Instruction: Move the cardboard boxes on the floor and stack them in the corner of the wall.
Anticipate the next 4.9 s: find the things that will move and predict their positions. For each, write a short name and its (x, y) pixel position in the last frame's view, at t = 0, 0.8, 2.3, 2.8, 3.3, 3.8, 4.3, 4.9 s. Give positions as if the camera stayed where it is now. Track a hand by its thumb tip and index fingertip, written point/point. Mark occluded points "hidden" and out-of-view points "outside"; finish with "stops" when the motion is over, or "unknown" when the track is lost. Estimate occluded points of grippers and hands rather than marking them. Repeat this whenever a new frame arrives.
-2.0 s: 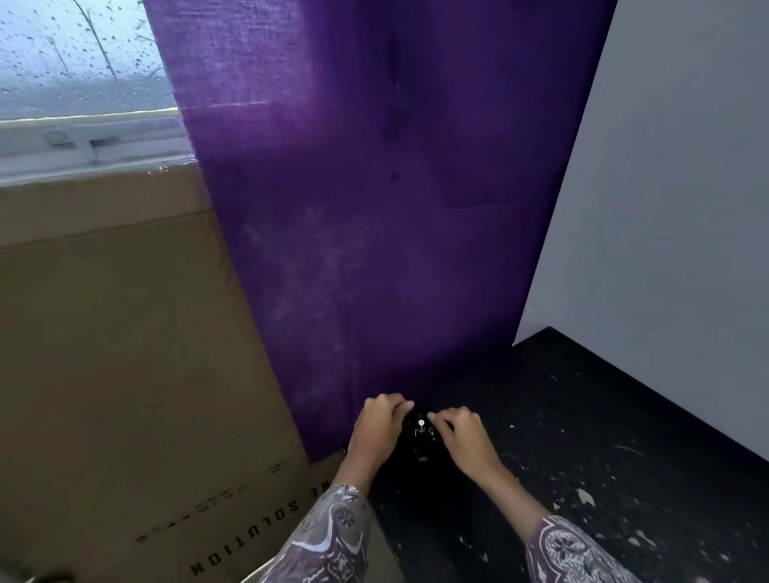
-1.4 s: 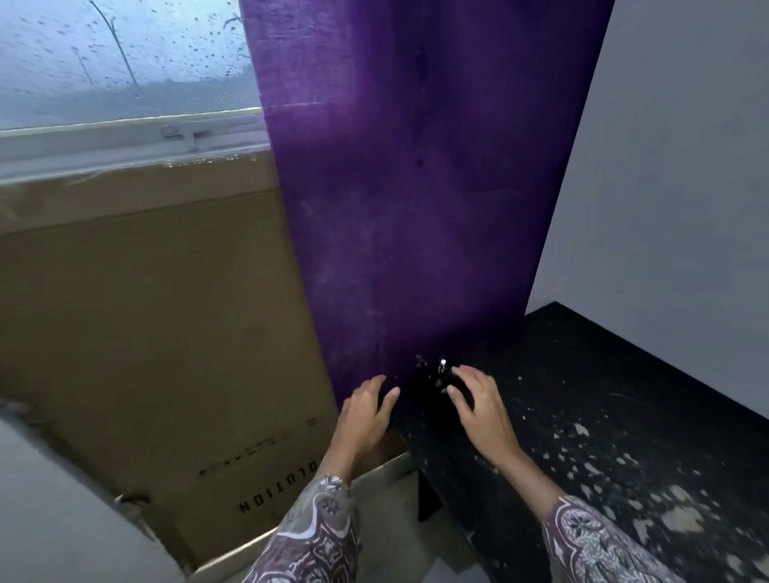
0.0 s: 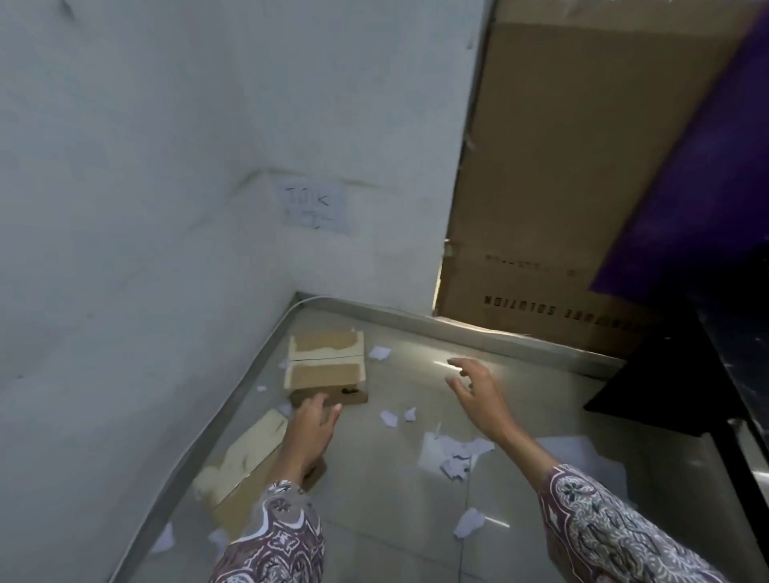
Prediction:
cardboard box with torn strip along its centre seam: (327, 367) (327, 367) (328, 363) (320, 336) stops
left hand: (338, 403)/(330, 397) (244, 374)/(247, 376) (286, 364)/(284, 367) (286, 332)/(283, 332) (287, 332)/(282, 328) (284, 333)/(274, 332) (263, 364)/(260, 362) (215, 475)/(211, 473)
right hand: (449, 374)/(447, 360) (327, 357)/(331, 351) (355, 358)/(357, 354) (346, 329)/(346, 326) (344, 330)/(350, 324) (343, 330)/(350, 326) (306, 358)/(311, 345) (280, 433)/(278, 414)

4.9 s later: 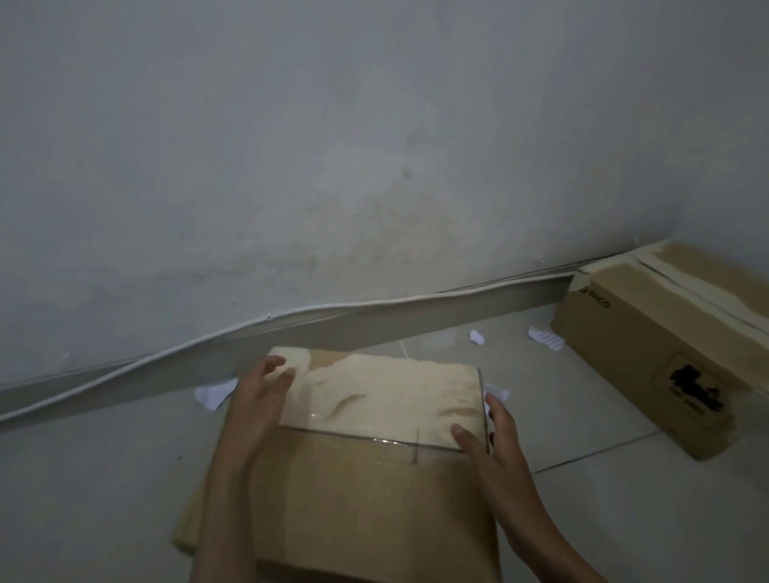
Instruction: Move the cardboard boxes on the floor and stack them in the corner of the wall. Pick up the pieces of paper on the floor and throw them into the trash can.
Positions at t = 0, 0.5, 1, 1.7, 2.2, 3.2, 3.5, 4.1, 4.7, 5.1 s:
cardboard box with one pale torn flap: (367, 463) (362, 476) (402, 425) (693, 277) (738, 308) (742, 272) (736, 272) (723, 260) stops
left hand: (288, 367)/(291, 358) (259, 411)/(249, 422) (297, 353)/(290, 351) (606, 159)/(601, 170) (686, 220)/(652, 194) (655, 219)/(609, 212) (643, 230)/(622, 223) (571, 355)/(571, 354) (646, 443)/(636, 424) (640, 440)/(630, 425)
right hand: (450, 426)/(478, 385) (452, 454)/(470, 409) (503, 405)/(512, 369) outside outside outside outside (743, 461)/(766, 446) outside outside

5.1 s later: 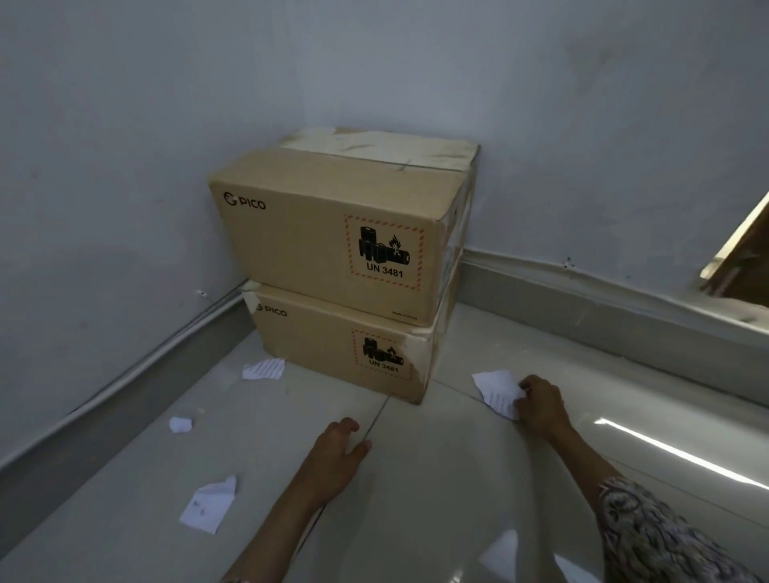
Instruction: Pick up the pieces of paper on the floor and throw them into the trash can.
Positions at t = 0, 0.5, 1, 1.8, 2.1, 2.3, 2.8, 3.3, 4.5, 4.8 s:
large torn paper scrap with printed lines: (499, 392) (382, 436) (201, 465) (81, 520) (95, 501) (104, 495) (66, 521) (41, 551) (137, 461) (167, 508)
small printed paper scrap: (263, 369) (263, 369) (263, 369) (251, 388) (246, 395) (179, 453) (93, 540) (63, 573) (193, 471) (256, 482)
tiny white paper scrap: (180, 424) (180, 424) (180, 424) (180, 424) (180, 424) (180, 424) (186, 420) (192, 416) (311, 445) hidden
squarish folded paper scrap: (209, 505) (209, 505) (209, 505) (209, 505) (209, 505) (209, 505) (209, 505) (209, 505) (279, 457) (383, 526)
left hand: (368, 432)/(360, 417) (363, 434)/(347, 431) (217, 472)/(214, 474) (95, 531)/(98, 520) (109, 510)/(114, 500) (118, 502)/(126, 497) (90, 531)/(84, 528) (63, 561)/(55, 557) (186, 456)/(178, 461) (257, 465)/(244, 477)
right hand: (522, 401)/(518, 394) (402, 449)/(408, 462) (289, 427)/(287, 433) (260, 369)/(255, 365) (239, 383)/(245, 388) (176, 445)/(175, 442) (141, 453)/(148, 449) (196, 418)/(186, 426) (306, 451)/(286, 460) (416, 528)/(400, 508)

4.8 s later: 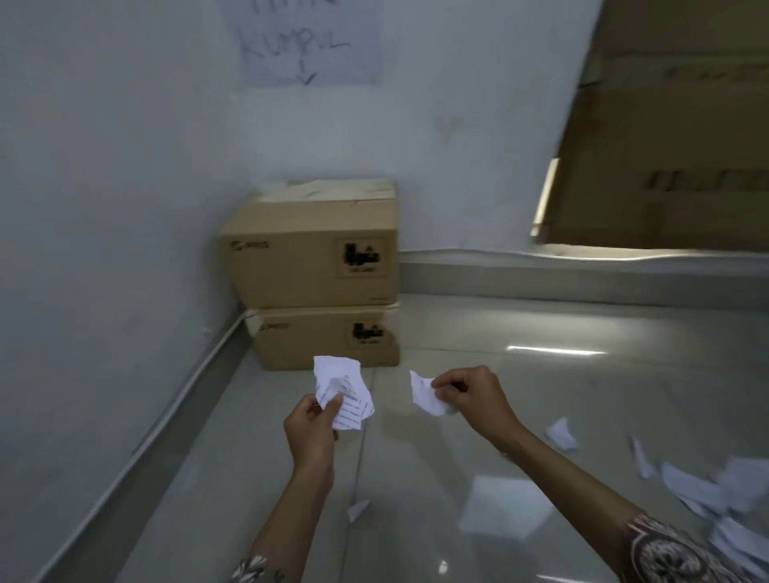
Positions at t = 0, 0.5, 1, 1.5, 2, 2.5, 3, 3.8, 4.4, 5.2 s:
large torn paper scrap with printed lines: (342, 387) (634, 425) outside hidden hidden hidden hidden hidden hidden hidden
squarish folded paper scrap: (429, 394) outside hidden hidden hidden hidden hidden hidden hidden hidden
creased paper scrap with text: hidden (548, 466) (548, 466) (548, 466) (548, 466) (548, 466) (548, 466) (548, 466) (518, 451) (544, 492)
left hand: (342, 397)/(340, 403) (625, 426)/(629, 439) outside unknown
right hand: (445, 390)/(432, 387) outside unknown

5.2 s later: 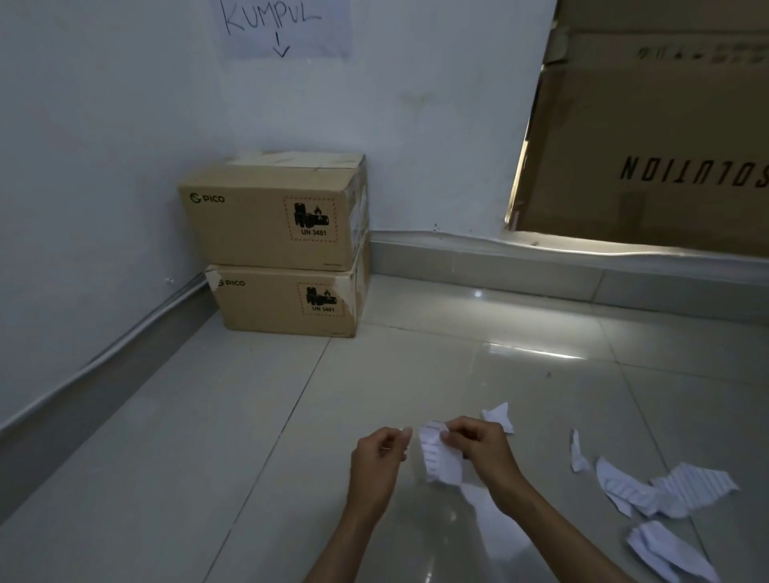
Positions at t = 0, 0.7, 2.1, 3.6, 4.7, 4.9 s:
creased paper scrap with text: (440, 453) (420, 445) outside hidden hidden hidden
angular white paper scrap: (497, 417) (496, 417) outside hidden hidden hidden
left hand: (409, 431)/(413, 444) (402, 443)/(406, 451) outside unknown
right hand: (442, 434)/(439, 440) (490, 414)/(506, 394) outside unknown

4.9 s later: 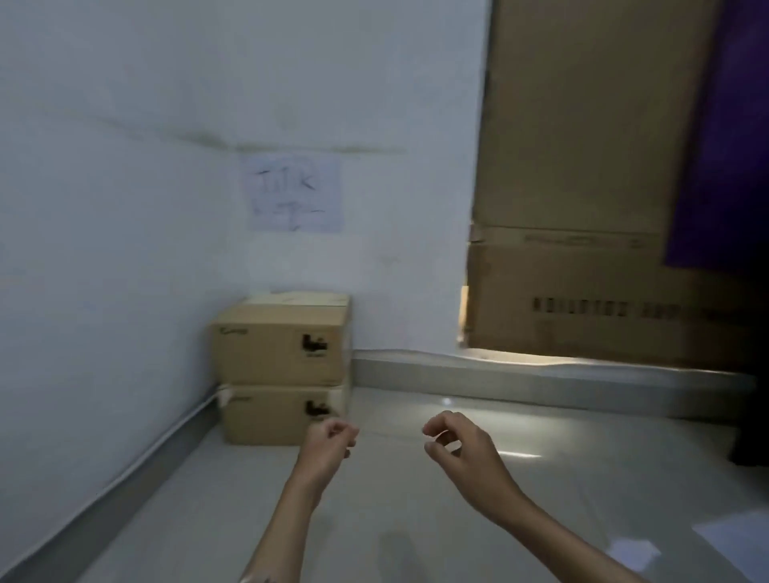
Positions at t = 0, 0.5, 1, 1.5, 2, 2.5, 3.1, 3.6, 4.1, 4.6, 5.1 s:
left hand: (355, 424)/(359, 433) outside unknown
right hand: (429, 442)/(424, 439) outside/(100, 579) outside outside outside outside outside outside outside outside (237, 559)/(254, 578)

